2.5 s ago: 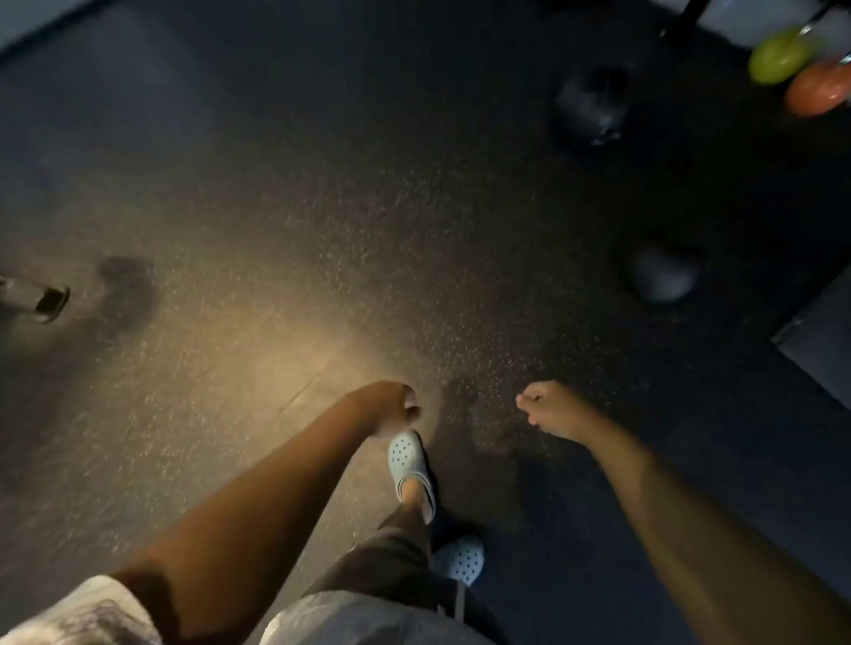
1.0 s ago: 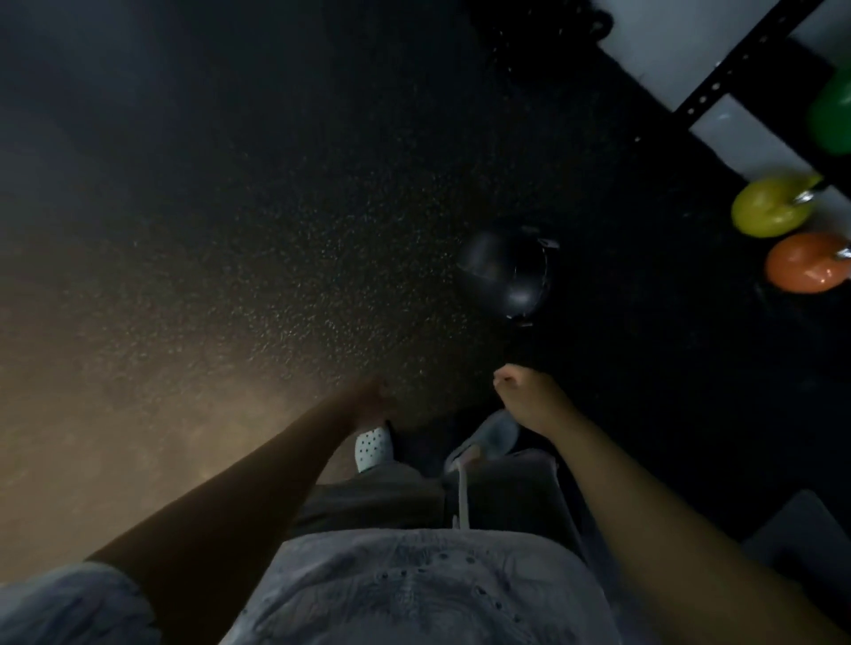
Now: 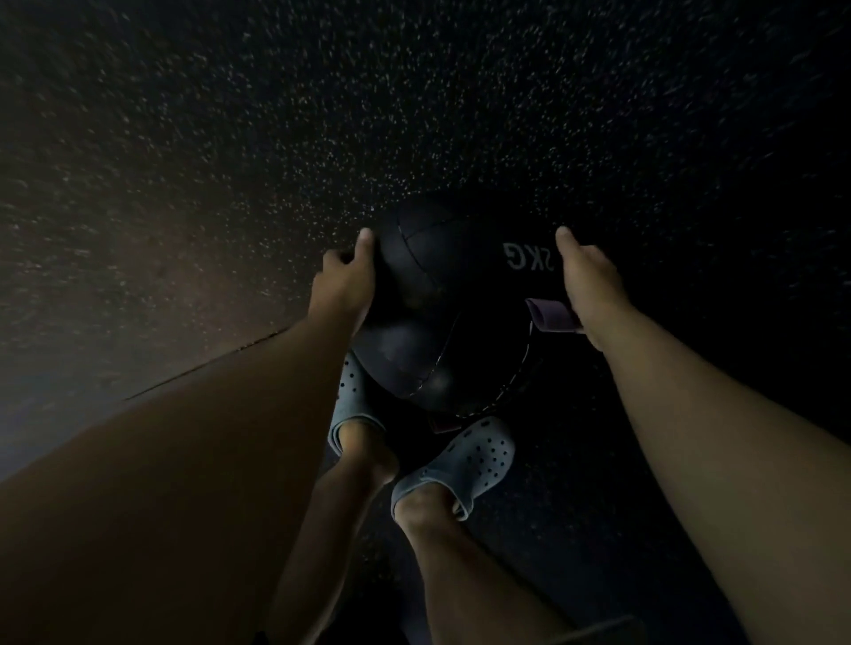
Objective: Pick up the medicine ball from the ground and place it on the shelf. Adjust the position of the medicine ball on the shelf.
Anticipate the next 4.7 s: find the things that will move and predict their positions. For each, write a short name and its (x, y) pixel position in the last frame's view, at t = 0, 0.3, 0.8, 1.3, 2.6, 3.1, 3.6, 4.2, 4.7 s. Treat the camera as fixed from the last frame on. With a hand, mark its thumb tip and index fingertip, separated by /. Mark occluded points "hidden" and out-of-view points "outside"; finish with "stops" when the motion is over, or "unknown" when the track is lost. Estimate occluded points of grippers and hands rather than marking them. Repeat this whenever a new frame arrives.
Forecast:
left hand: (363, 228)/(350, 258) (377, 218)/(375, 257) unknown

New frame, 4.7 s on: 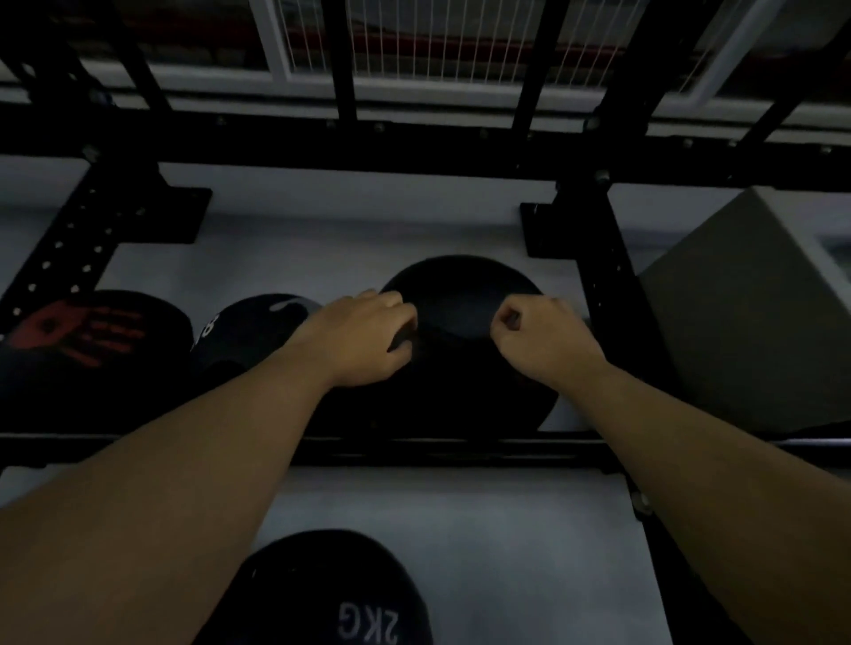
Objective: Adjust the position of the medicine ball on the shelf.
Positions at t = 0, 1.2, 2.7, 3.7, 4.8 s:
large black stitched medicine ball: (459, 348) (469, 353) (551, 370) outside outside
left hand: (411, 345)/(408, 327) (427, 277)/(398, 281) (391, 288)/(393, 308) (502, 585)/(472, 561) (528, 561)/(484, 532)
right hand: (496, 325)/(495, 334) (544, 282)/(522, 296) (772, 314)/(713, 314) (715, 565)/(693, 540) (639, 567)/(635, 524)

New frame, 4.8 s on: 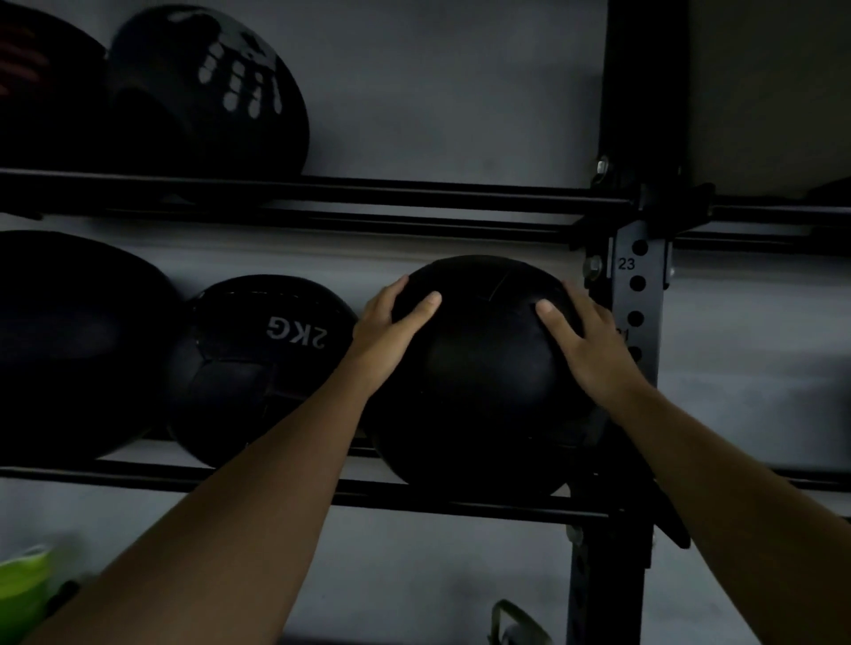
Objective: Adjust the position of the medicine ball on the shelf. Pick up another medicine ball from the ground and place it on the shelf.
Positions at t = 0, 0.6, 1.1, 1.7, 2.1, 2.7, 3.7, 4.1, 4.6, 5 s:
large black stitched medicine ball: (479, 379) (478, 363) hidden hidden hidden hidden hidden hidden (461, 336) (461, 336)
left hand: (433, 293)/(410, 277) (435, 357)/(451, 326) outside unknown
right hand: (539, 304)/(559, 277) (520, 369)/(553, 318) unknown

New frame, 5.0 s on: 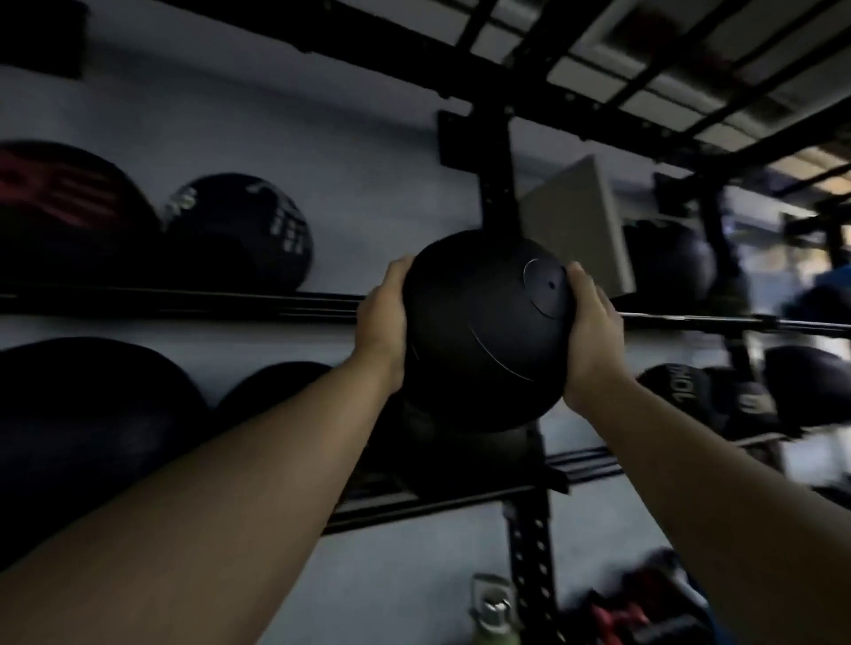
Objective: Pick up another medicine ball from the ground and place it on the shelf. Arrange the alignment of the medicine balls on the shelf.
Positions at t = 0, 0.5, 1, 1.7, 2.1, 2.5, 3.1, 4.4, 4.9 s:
black 2KG medicine ball with purple tag: (277, 399) (277, 399) (277, 399) (277, 399) (277, 399) (277, 399) (277, 399) (277, 399) (290, 439)
small black rubber medicine ball: (487, 330) (385, 237) (371, 230) (359, 251) (359, 260) stops
left hand: (425, 260)/(438, 279) (351, 189)/(354, 200) (349, 193)/(354, 198) (356, 220)/(341, 213) (349, 233)/(334, 221) (361, 245)/(337, 225) (394, 321)/(372, 286) (401, 354)/(387, 346) (284, 387)/(273, 366)
right hand: (564, 266)/(544, 275) (452, 211)/(433, 213) (426, 214)/(408, 214) (392, 220)/(386, 219) (391, 234)/(388, 229) (385, 243)/(390, 228) (414, 324)/(414, 294) (421, 344)/(418, 335) (303, 380)/(319, 366)

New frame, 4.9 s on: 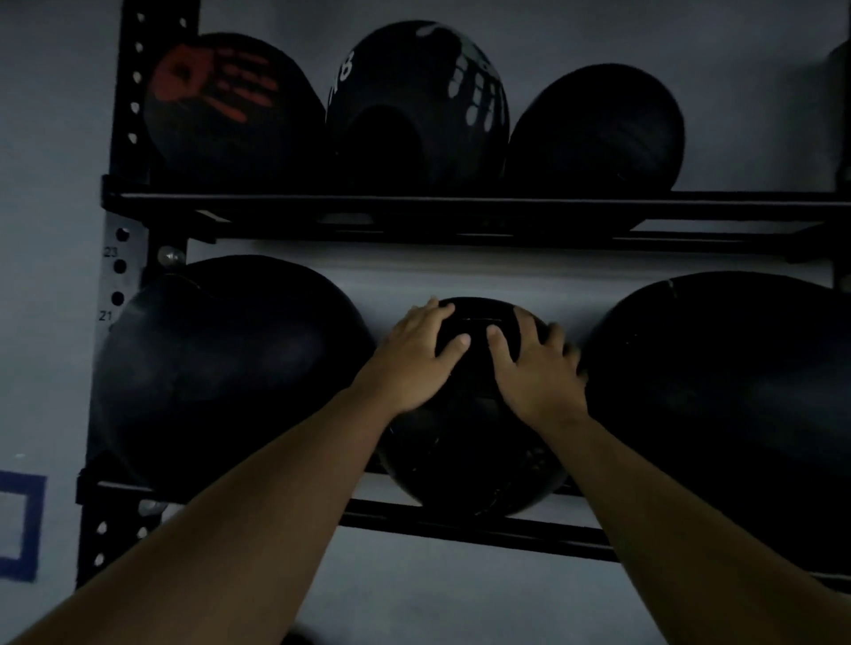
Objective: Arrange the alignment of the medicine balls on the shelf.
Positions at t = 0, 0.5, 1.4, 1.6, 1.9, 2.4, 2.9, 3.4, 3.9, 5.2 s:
small black rubber medicine ball: (596, 146) (596, 146) (596, 146) (596, 146) (596, 146) (596, 146) (596, 146) (596, 146) (590, 142) (630, 134)
left hand: (465, 335)/(453, 304) (446, 333)/(442, 303) (196, 273)/(189, 257) (188, 273)/(191, 258) (195, 272)/(198, 258) (198, 279)/(205, 263) (409, 196)/(413, 195) (601, 69)/(588, 57) (600, 69)/(593, 61) (381, 62)/(363, 38)
right hand: (492, 328)/(517, 309) (482, 327)/(508, 301) (213, 266)/(259, 248) (198, 269)/(249, 252) (209, 270)/(261, 257) (223, 284)/(268, 261) (460, 171)/(459, 182) (663, 63)/(670, 75) (650, 63)/(657, 75) (419, 50)/(442, 24)

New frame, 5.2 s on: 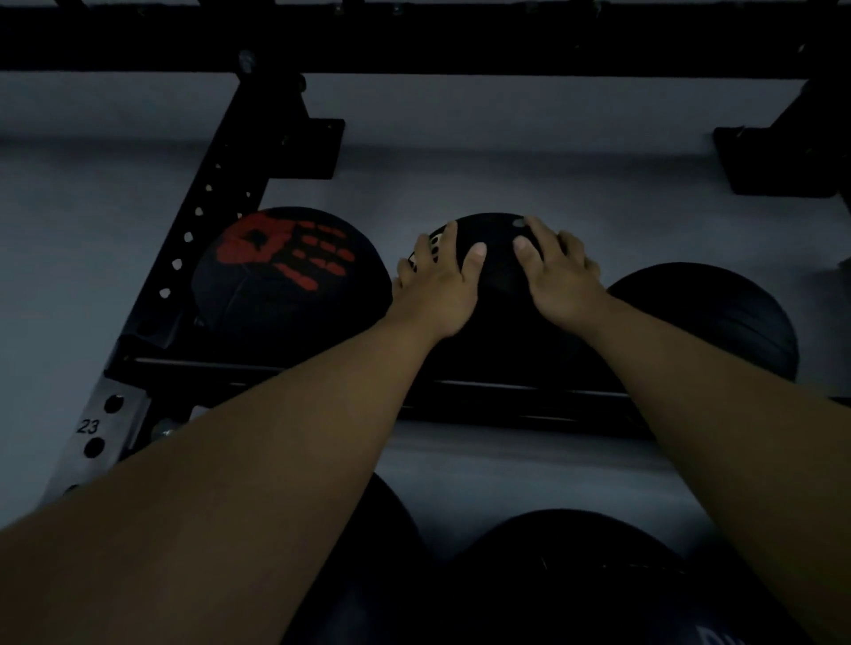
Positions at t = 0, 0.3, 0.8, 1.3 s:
left hand: (479, 246)/(450, 223) (449, 244)/(432, 221) (258, 221)/(252, 202) (257, 237)/(246, 212)
right hand: (517, 238)/(529, 218) (498, 223)/(507, 211) (290, 218)/(319, 206) (273, 239)/(313, 211)

